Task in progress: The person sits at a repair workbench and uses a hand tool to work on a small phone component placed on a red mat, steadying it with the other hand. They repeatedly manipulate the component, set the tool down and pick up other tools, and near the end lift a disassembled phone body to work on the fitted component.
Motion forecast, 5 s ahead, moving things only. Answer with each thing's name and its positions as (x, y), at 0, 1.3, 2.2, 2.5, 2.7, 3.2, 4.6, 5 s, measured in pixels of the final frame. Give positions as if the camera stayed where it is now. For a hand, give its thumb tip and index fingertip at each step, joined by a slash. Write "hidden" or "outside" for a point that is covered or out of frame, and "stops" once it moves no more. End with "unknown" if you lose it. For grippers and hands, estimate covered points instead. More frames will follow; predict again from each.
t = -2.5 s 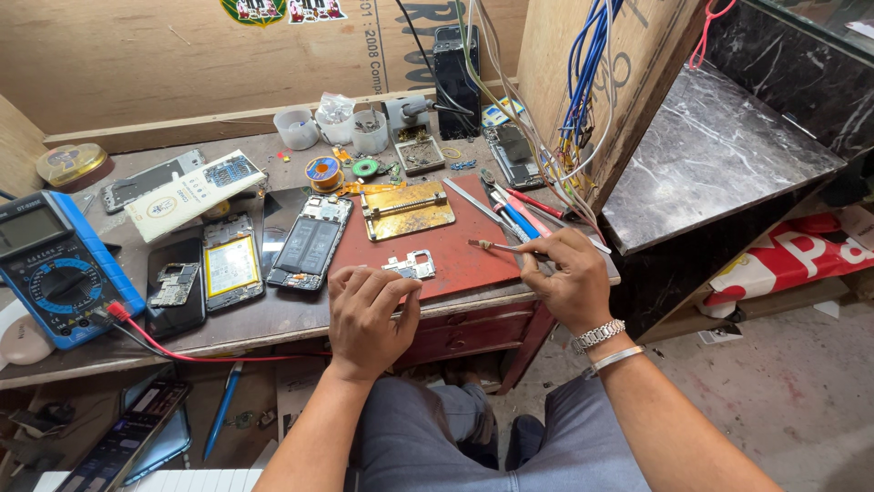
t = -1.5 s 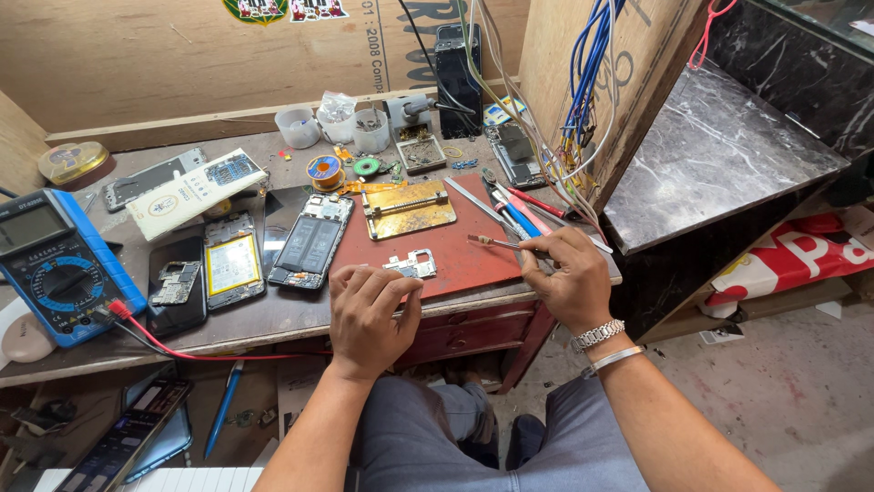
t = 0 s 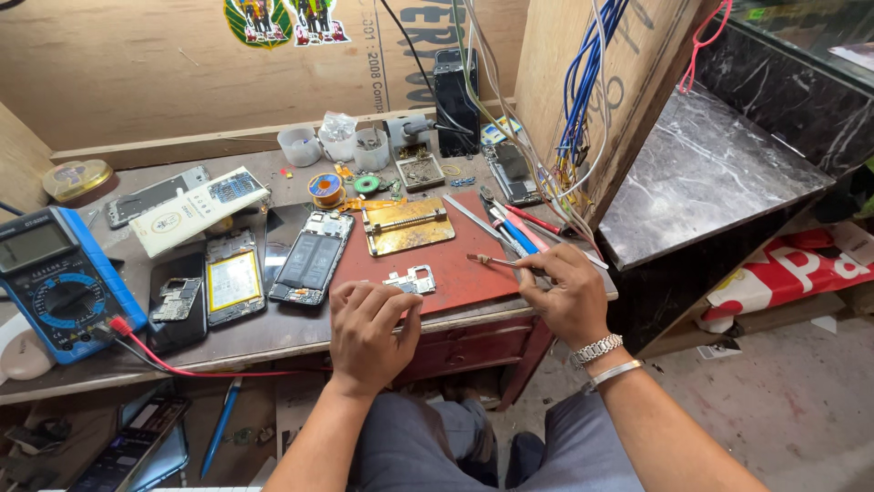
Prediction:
metal tweezers: (508, 265) (532, 254) (533, 250) (531, 248) (530, 248) (542, 248) outside outside
right hand: (526, 272)/(523, 263) (541, 258)/(541, 246) (544, 256)/(542, 246) (542, 256)/(543, 246) (544, 257)/(542, 247) (553, 257)/(551, 248) outside outside

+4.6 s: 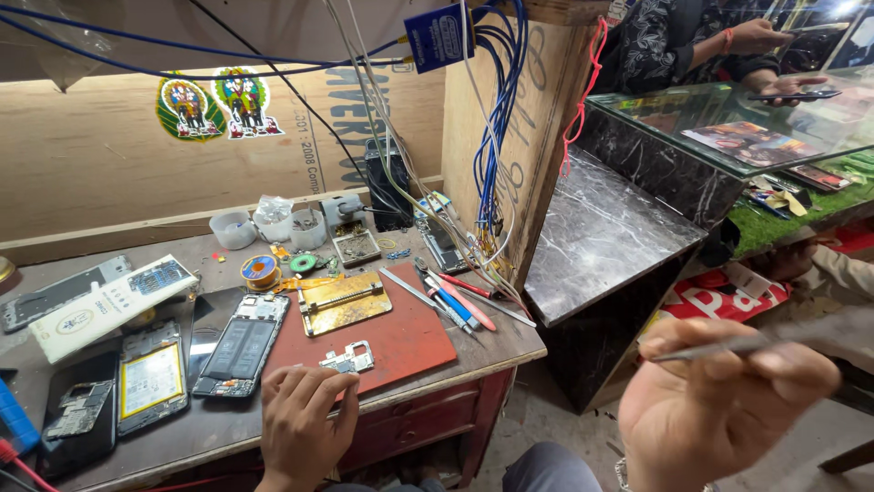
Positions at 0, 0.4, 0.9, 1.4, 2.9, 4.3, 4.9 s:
metal tweezers: (751, 342) (760, 325) (466, 344) (450, 319) (448, 275) (418, 314) (394, 350)
right hand: (723, 356)/(754, 361) (714, 359)/(740, 360) (471, 344)/(470, 325) (431, 320)/(429, 313) (443, 308)/(444, 302) (445, 322)/(442, 319) (428, 339)/(419, 329)

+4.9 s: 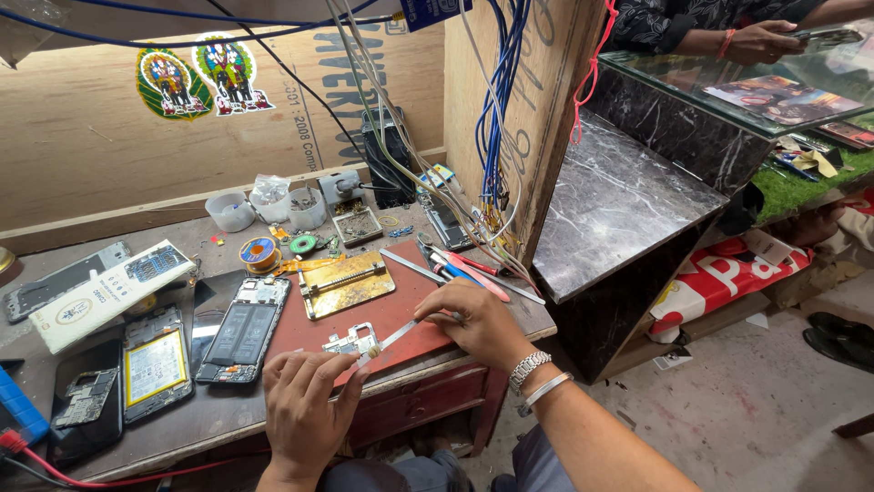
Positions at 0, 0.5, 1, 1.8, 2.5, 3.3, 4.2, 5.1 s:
right hand: (430, 322)/(421, 312) (432, 322)/(423, 312) (431, 323)/(423, 311) (430, 314)/(429, 303) (430, 314)/(434, 297) stops

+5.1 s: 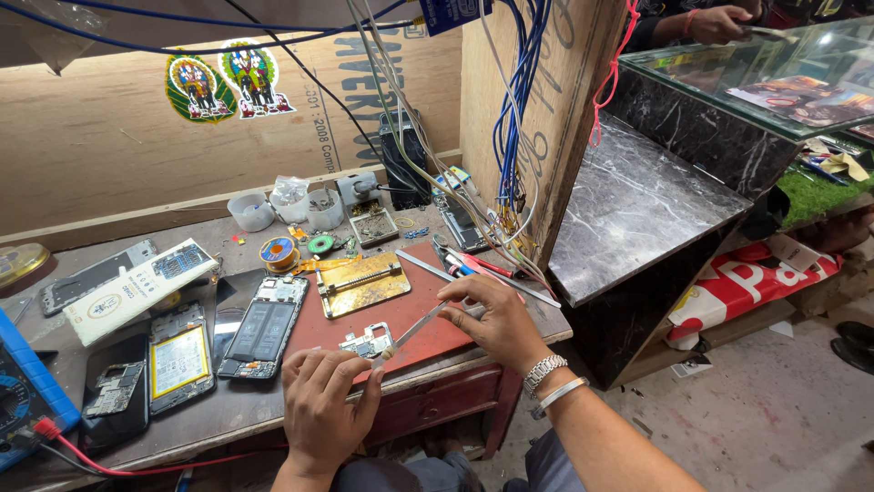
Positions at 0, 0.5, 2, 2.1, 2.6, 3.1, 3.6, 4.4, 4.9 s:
metal tweezers: (415, 328) (416, 327) (441, 280) (440, 281) (428, 288) (426, 290) (427, 292) (435, 285) (434, 288)
right hand: (441, 314)/(444, 297) (442, 313)/(445, 296) (460, 286)/(457, 272) (459, 288)/(456, 274) (457, 293)/(454, 284) (455, 296)/(451, 286) (460, 294)/(456, 285) stops

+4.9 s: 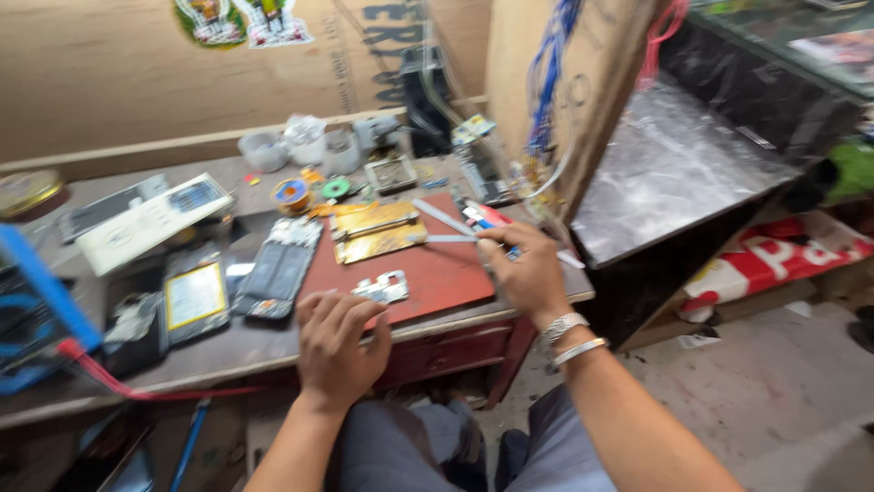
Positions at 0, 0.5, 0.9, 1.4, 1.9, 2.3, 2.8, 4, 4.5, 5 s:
metal tweezers: (453, 238) (443, 240) (442, 245) (443, 243) (443, 252) (440, 258) (442, 257) (441, 257) (444, 250) (445, 245)
right hand: (484, 244)/(481, 235) (477, 246)/(475, 237) (477, 246)/(473, 237) (479, 247)/(475, 239) (473, 260)/(470, 253) (470, 265)/(468, 256) (474, 265)/(470, 259) (474, 265)/(472, 259) (477, 256)/(475, 247) (479, 251)/(479, 244)

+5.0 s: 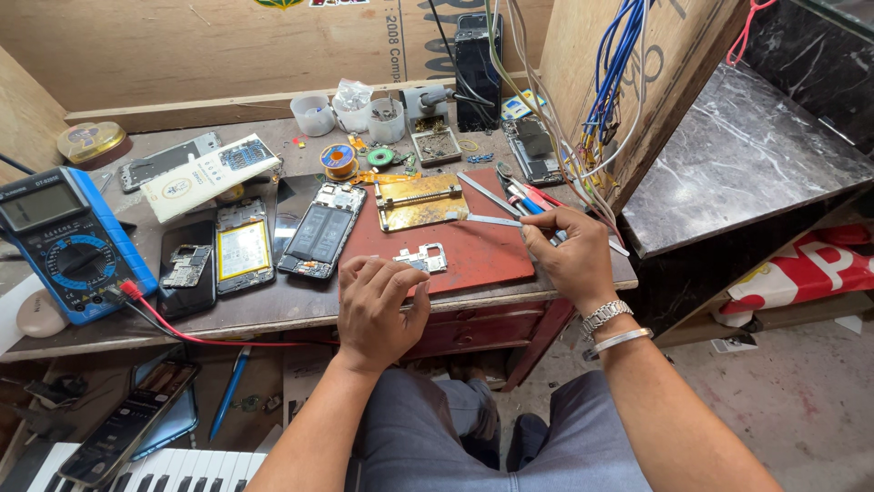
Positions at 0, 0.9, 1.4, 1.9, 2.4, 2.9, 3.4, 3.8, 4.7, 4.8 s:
metal tweezers: (493, 220) (485, 236) (478, 239) (499, 216) (508, 209) (508, 205) (498, 221) stops
right hand: (528, 228)/(527, 222) (512, 252)/(512, 245) (514, 252)/(514, 246) (528, 226)/(527, 220) (533, 218)/(537, 213) (527, 218)/(532, 212) (504, 241)/(505, 221) (494, 250)/(494, 228) (501, 241)/(500, 223) (503, 237)/(504, 222)

